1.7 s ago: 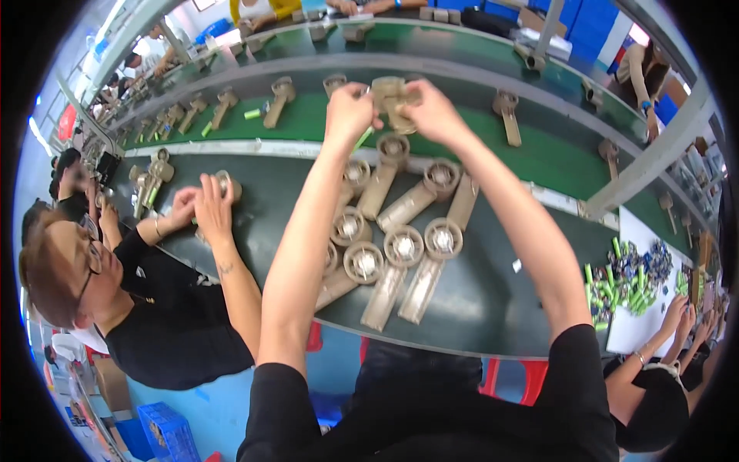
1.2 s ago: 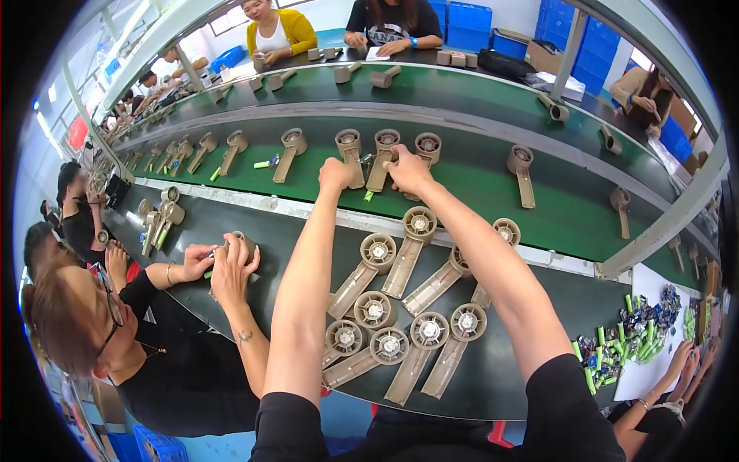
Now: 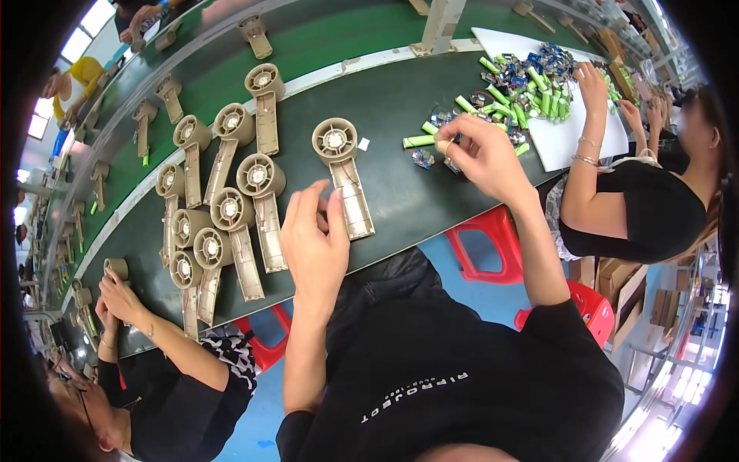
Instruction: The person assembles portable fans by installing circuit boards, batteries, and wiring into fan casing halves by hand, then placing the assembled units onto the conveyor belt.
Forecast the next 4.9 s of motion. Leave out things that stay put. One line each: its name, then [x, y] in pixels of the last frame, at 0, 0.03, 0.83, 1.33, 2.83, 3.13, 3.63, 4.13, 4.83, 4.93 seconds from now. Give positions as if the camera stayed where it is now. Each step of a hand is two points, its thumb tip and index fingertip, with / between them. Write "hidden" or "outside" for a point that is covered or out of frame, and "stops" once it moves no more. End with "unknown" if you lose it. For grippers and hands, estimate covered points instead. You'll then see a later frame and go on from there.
tan fan casing half: [343, 173] [342, 174] [342, 167] [342, 167] [346, 167] [346, 170] [346, 166] [189, 110] [129, 137] [129, 137]
green battery with circuit board: [450, 156] [450, 157] [352, 221] [344, 202] [334, 179] [335, 179] [337, 176] [179, 127] [116, 196] hidden
tan fan casing half: [171, 99] [171, 99] [171, 99] [171, 99] [171, 99] [171, 99] [171, 99] [171, 99] [91, 179] [124, 148]
left hand: [337, 198]/[328, 188] [338, 197]/[330, 186] [344, 204]/[336, 179] [358, 193]/[348, 196] [335, 193]/[329, 167] [338, 194]/[330, 169] [337, 189]/[334, 166] [190, 137]/[182, 122] [126, 166]/[124, 180] [120, 165]/[120, 173]
right hand: [443, 156]/[441, 144] [441, 157]/[440, 145] [395, 153]/[372, 142] [371, 169]/[358, 166] [348, 174]/[345, 165] [350, 174]/[346, 166] [351, 171]/[345, 162] [380, 159]/[379, 126] [375, 169]/[372, 140] [372, 167]/[369, 143]

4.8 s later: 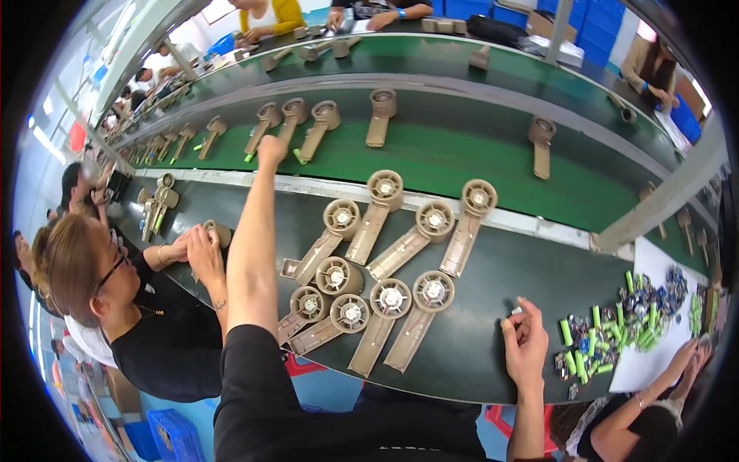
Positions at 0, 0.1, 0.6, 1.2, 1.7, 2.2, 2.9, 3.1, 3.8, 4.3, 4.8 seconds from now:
tan fan casing half: [290, 120] [336, 125] [492, 295] [505, 327] [503, 325] [510, 337] [502, 322] [501, 324] [503, 334] stops
green battery with circuit board: hidden hidden hidden [607, 345] [627, 346] [496, 372] [474, 338] [461, 343] [478, 343] [483, 342] [477, 346]
left hand: [326, 139]/[315, 145] [322, 134]/[316, 139] [432, 304]/[430, 305] [477, 356]/[467, 353] [476, 356]/[469, 347] [487, 370]/[504, 359] [487, 332]/[480, 331] [486, 317]/[486, 321] [479, 332]/[487, 318] [482, 335]/[492, 319] [480, 337]/[492, 322]
right hand: [514, 326]/[528, 304] [513, 324]/[524, 305] [594, 347]/[601, 345] [605, 345]/[610, 342] [626, 351]/[639, 329] [521, 375]/[521, 332] [504, 338]/[504, 326] [497, 333]/[500, 321] [498, 331]/[502, 326] stops

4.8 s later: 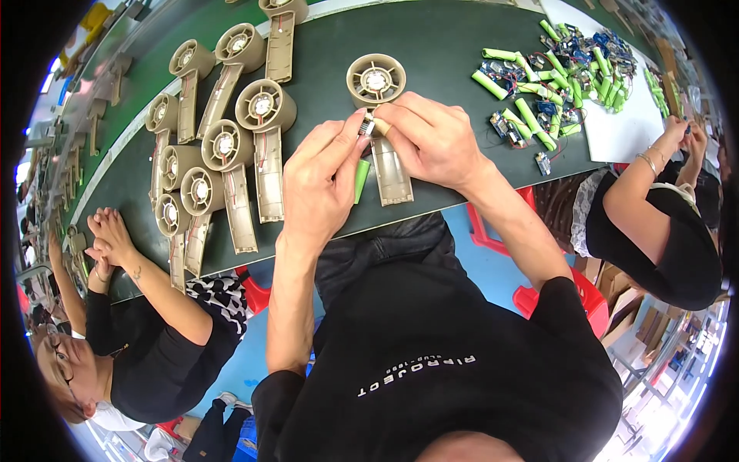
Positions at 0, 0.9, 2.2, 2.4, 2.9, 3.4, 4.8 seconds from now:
tan fan casing half: [383, 121] [157, 24] [124, 74] stops
green battery with circuit board: [364, 155] [133, 39] [115, 100] [115, 100] [115, 100] [115, 100] hidden
tan fan casing half: [118, 77] [118, 77] [123, 180] [113, 166] [99, 169] hidden hidden
tan fan casing half: outside outside [122, 160] [136, 131] [103, 208] stops
bunch of green batteries with circuit boards: [522, 100] [522, 100] [522, 100] [522, 100] [532, 101] [507, 68] [144, 187]
left hand: [360, 141]/[362, 113] [148, 30]/[145, 30] [144, 185]/[128, 186] [113, 202]/[96, 192] [511, 74]/[482, 20] [522, 48]/[501, 34] [118, 216]/[113, 209]
right hand: [384, 125]/[380, 114] [159, 25]/outside [137, 145]/[140, 112] [132, 175]/[139, 162] [552, 116]/[588, 120] [537, 53]/[522, 45] [127, 147]/[126, 145]

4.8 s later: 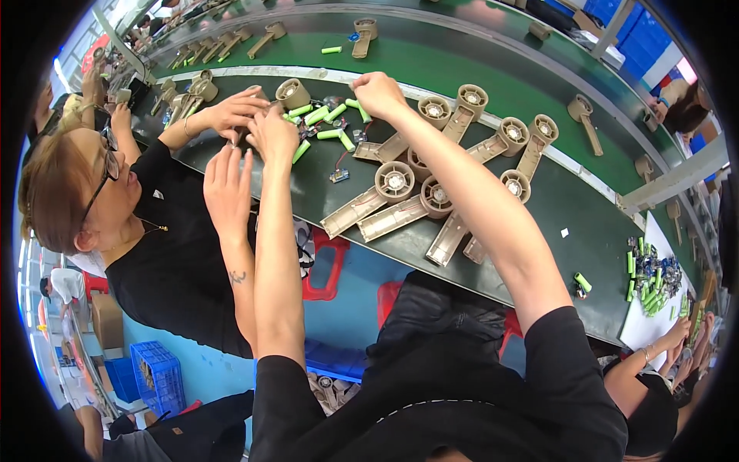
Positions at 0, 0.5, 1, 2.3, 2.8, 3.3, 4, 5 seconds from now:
tan fan casing half: [585, 121] [585, 134] [584, 146] [566, 257] stops
green battery with circuit board: [581, 285] [581, 285] [581, 285] [552, 266] [543, 257] [531, 277] [553, 261] [564, 257]
left hand: [283, 121]/[281, 111] [382, 118]/[378, 106] [535, 198]/[531, 185] [554, 264]/[560, 245] [543, 270]/[547, 262] [536, 246]/[538, 239] [532, 261]/[542, 243] [536, 255]/[545, 243]
right hand: [358, 91]/[352, 87] [564, 90]/[570, 90] [587, 164]/[580, 175] [550, 290]/[560, 260] [556, 275]/[557, 264] [549, 257]/[554, 251] [546, 258]/[553, 253] [549, 260]/[559, 251]

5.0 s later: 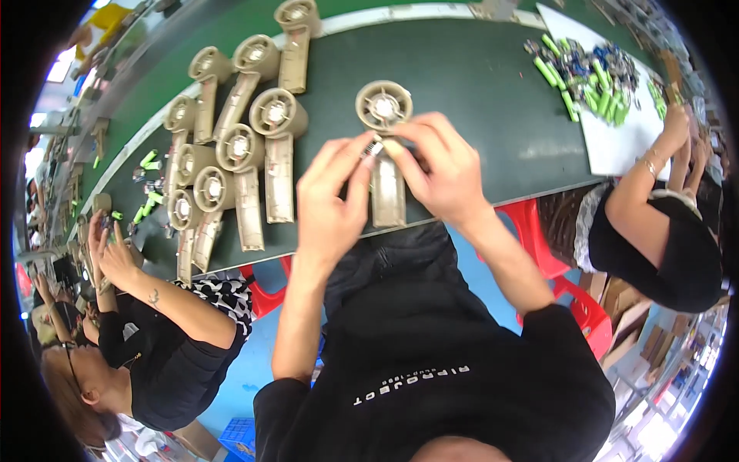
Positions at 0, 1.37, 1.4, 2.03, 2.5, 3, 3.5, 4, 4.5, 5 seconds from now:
tan fan casing half: [386, 144] [165, 72] stops
green battery with circuit board: [372, 150] [157, 84] stops
tan fan casing half: hidden outside outside [409, 135] [406, 131] [404, 134] [387, 134] [386, 134] [381, 126] [381, 126]
bunch of green batteries with circuit boards: [583, 81] [583, 81] [583, 81] [573, 81] [542, 88] [491, 87] [479, 91] [494, 89] stops
green battery with circuit board: hidden hidden hidden hidden hidden hidden hidden [518, 56] [473, 81] [354, 164]
left hand: [366, 159]/[370, 136] outside outside [406, 128]/[385, 80] [401, 125]/[376, 83] [400, 127]/[377, 80] [383, 122]/[355, 67] [380, 121]/[358, 66] [407, 126]/[403, 68] [357, 157]/[353, 131]
right hand: [399, 148]/[401, 130] [394, 2]/outside [392, 12]/[412, 6] [576, 56]/[599, 64] [530, 57]/[531, 54] [494, 73]/[496, 50] [476, 91]/[483, 64] [517, 65]/[520, 45] [495, 70]/[489, 18] [374, 186]/[367, 132]

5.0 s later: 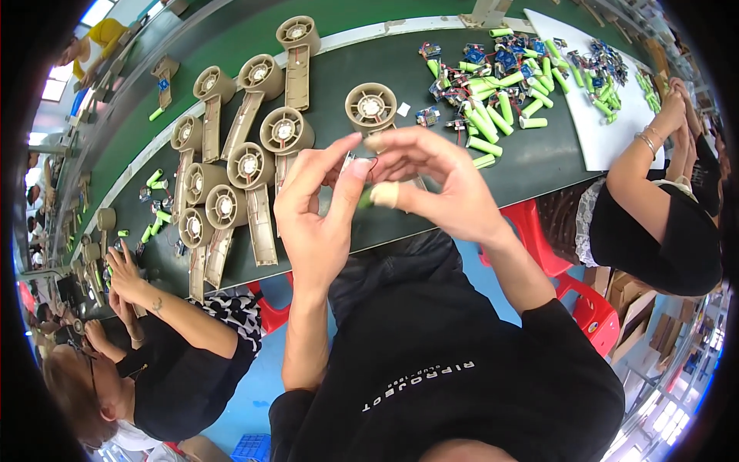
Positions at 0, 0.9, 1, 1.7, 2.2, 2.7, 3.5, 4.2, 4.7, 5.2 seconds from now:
tan fan casing half: [379, 133] [379, 133] [379, 133] [386, 150] [387, 157] [385, 160] [384, 160] [345, 54] [245, 33] [228, 34]
green battery with circuit board: [361, 176] [343, 188] [338, 202] [338, 162] [355, 165] [359, 164] [367, 164] [309, 40] [217, 36] [211, 42]
left hand: [364, 169]/[360, 144] [344, 182]/[352, 153] [360, 170]/[370, 158] [356, 147]/[360, 141] [360, 176]/[355, 151] [365, 177]/[355, 150] [366, 177]/[363, 148] [313, 50]/[312, 44] [221, 34]/[223, 27] outside
right hand: [382, 196]/[372, 145] [430, 185]/[419, 167] [445, 160]/[435, 143] [379, 150]/[374, 140] [379, 156]/[376, 146] [375, 159]/[375, 150] [382, 157]/[375, 146] [364, 67]/[371, 35] [255, 26]/[258, 18] [406, 3]/outside

